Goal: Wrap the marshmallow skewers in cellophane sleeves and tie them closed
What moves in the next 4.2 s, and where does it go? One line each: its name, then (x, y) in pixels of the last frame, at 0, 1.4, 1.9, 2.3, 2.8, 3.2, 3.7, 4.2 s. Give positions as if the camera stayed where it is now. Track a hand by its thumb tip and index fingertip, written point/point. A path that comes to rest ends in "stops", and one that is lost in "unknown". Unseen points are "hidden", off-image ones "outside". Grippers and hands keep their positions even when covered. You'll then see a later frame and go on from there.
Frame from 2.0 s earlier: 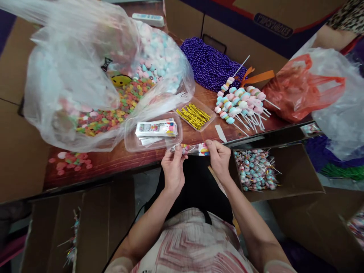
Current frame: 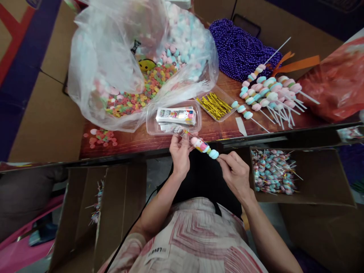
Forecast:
printed cellophane sleeve: (191, 139) (183, 138) (165, 125) (179, 127) (187, 121) (198, 125) (199, 131) (199, 132)
marshmallow skewer: (205, 148) (183, 137) (165, 125) (179, 127) (187, 121) (198, 125) (199, 131) (199, 132)
gold twist tie: hidden hidden hidden hidden (215, 121) (190, 141) (195, 151) (194, 149)
left hand: (187, 133)/(187, 133) (196, 147)/(199, 146) (173, 140)/(176, 135) (183, 136)/(179, 140) (183, 133)/(181, 134) (193, 142)/(189, 143) (194, 145)/(191, 149) (196, 146)/(193, 148)
right hand: (220, 158)/(215, 159) (196, 157)/(195, 165) (196, 135)/(195, 143) (220, 106)/(217, 109) (216, 120)/(215, 123) (192, 141)/(197, 147) (193, 148)/(197, 149) (199, 147)/(196, 149)

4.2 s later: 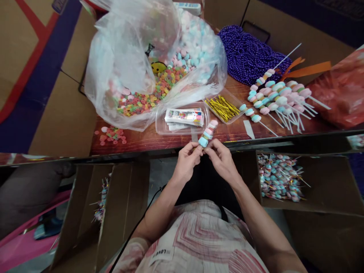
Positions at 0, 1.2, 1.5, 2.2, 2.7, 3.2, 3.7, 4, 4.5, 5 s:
printed cellophane sleeve: (208, 133) (212, 160) (235, 148) hidden hidden hidden hidden hidden hidden hidden
marshmallow skewer: (208, 133) (212, 160) (235, 148) hidden hidden hidden hidden hidden hidden hidden
gold twist tie: (202, 150) (227, 155) (233, 161) hidden hidden hidden hidden hidden hidden hidden
printed cellophane sleeve: hidden hidden hidden (191, 116) (192, 115) (206, 133) (201, 141) (210, 142) (210, 141) (216, 137)
left hand: (205, 147)/(202, 149) (208, 138)/(223, 152) (234, 154)/(236, 167) (197, 118)/(194, 115) (193, 111)/(195, 113) (204, 142)/(205, 144) (209, 137)/(205, 143) (206, 136)/(201, 140) (209, 135)/(205, 142) (210, 129)/(205, 135)
right hand: (207, 148)/(205, 150) (230, 151)/(228, 158) (239, 161)/(236, 166) unknown

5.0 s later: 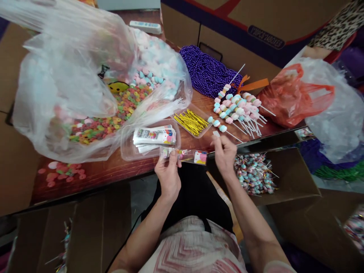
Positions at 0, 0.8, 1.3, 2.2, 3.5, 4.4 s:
printed cellophane sleeve: (184, 155) (163, 147) (156, 153) (163, 158) (173, 163) (166, 157)
marshmallow skewer: hidden (224, 121) (196, 157) (183, 164) (176, 164) (167, 158)
left hand: (176, 150)/(174, 154) (153, 143)/(154, 149) (146, 147)/(149, 151) (153, 152)/(158, 152) (175, 163)/(177, 161) (176, 169)/(180, 160)
right hand: (215, 136)/(215, 147) (231, 135)/(230, 136) (215, 165)/(210, 165) (202, 173)/(197, 174) (189, 173)/(189, 179) (178, 168)/(179, 179)

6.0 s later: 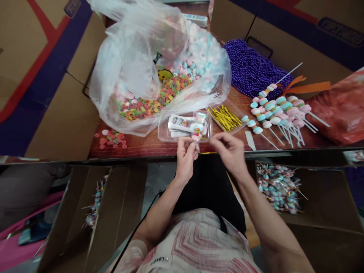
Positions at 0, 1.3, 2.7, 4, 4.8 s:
printed cellophane sleeve: (198, 127) (219, 142) (273, 169) hidden hidden
marshmallow skewer: (198, 127) (219, 142) (272, 171) hidden hidden
gold twist tie: (208, 140) (211, 158) (271, 189) hidden hidden
pile of marshmallow skewers: (282, 113) (282, 113) (282, 113) (273, 118) (256, 123)
left hand: (198, 141)/(192, 143) (214, 155)/(209, 155) (281, 193)/(276, 186) (262, 100)/(267, 97) (243, 111)/(250, 114)
right hand: (212, 137)/(212, 141) (214, 156)/(213, 158) (274, 198)/(265, 191) (287, 107)/(287, 106) (275, 115)/(274, 112)

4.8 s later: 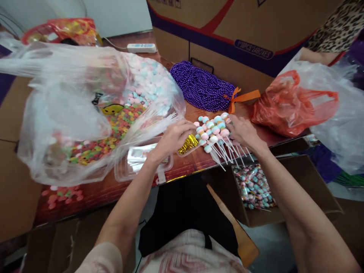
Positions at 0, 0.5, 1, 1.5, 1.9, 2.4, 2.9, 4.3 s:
printed cellophane sleeve: hidden (150, 153) (151, 152) (150, 178) (163, 173) (167, 177) (169, 173) (144, 163)
clear tray of gold twist ties: (187, 143) (179, 138) stops
left hand: (191, 132)/(199, 132) (147, 156)/(147, 153) (146, 150)/(150, 154) (153, 175)/(156, 177) (156, 179)/(164, 178) (160, 174)/(162, 176) (157, 168)/(157, 170) (137, 159)/(143, 161)
right hand: (228, 123)/(228, 119) (187, 176)/(182, 174) (170, 172)/(166, 170) (155, 175)/(160, 170) (169, 172)/(174, 176) (179, 176)/(187, 189) (189, 164)/(194, 177) (201, 187)/(199, 189)

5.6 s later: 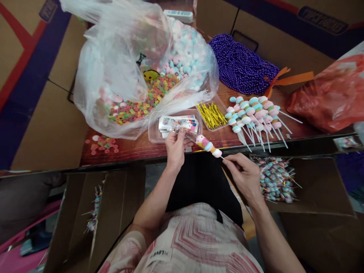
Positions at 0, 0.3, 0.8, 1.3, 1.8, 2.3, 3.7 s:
printed cellophane sleeve: (188, 133) (187, 136) (186, 135) (190, 136) (191, 136) (190, 138) (193, 140)
marshmallow skewer: (209, 146) (207, 148) (206, 149) (204, 149) (203, 150) (198, 151) (197, 148)
left hand: (186, 126)/(184, 131) (183, 128)/(182, 133) (184, 128)/(183, 133) (191, 132)/(190, 135) (192, 134)/(194, 136) (187, 132)/(191, 138) (199, 142)/(200, 144)
right hand: (225, 160)/(224, 163) (222, 161)/(221, 165) (223, 162)/(222, 167) (219, 162)/(219, 167) (215, 163)/(214, 170) (209, 165)/(207, 170) (205, 163)/(202, 166)

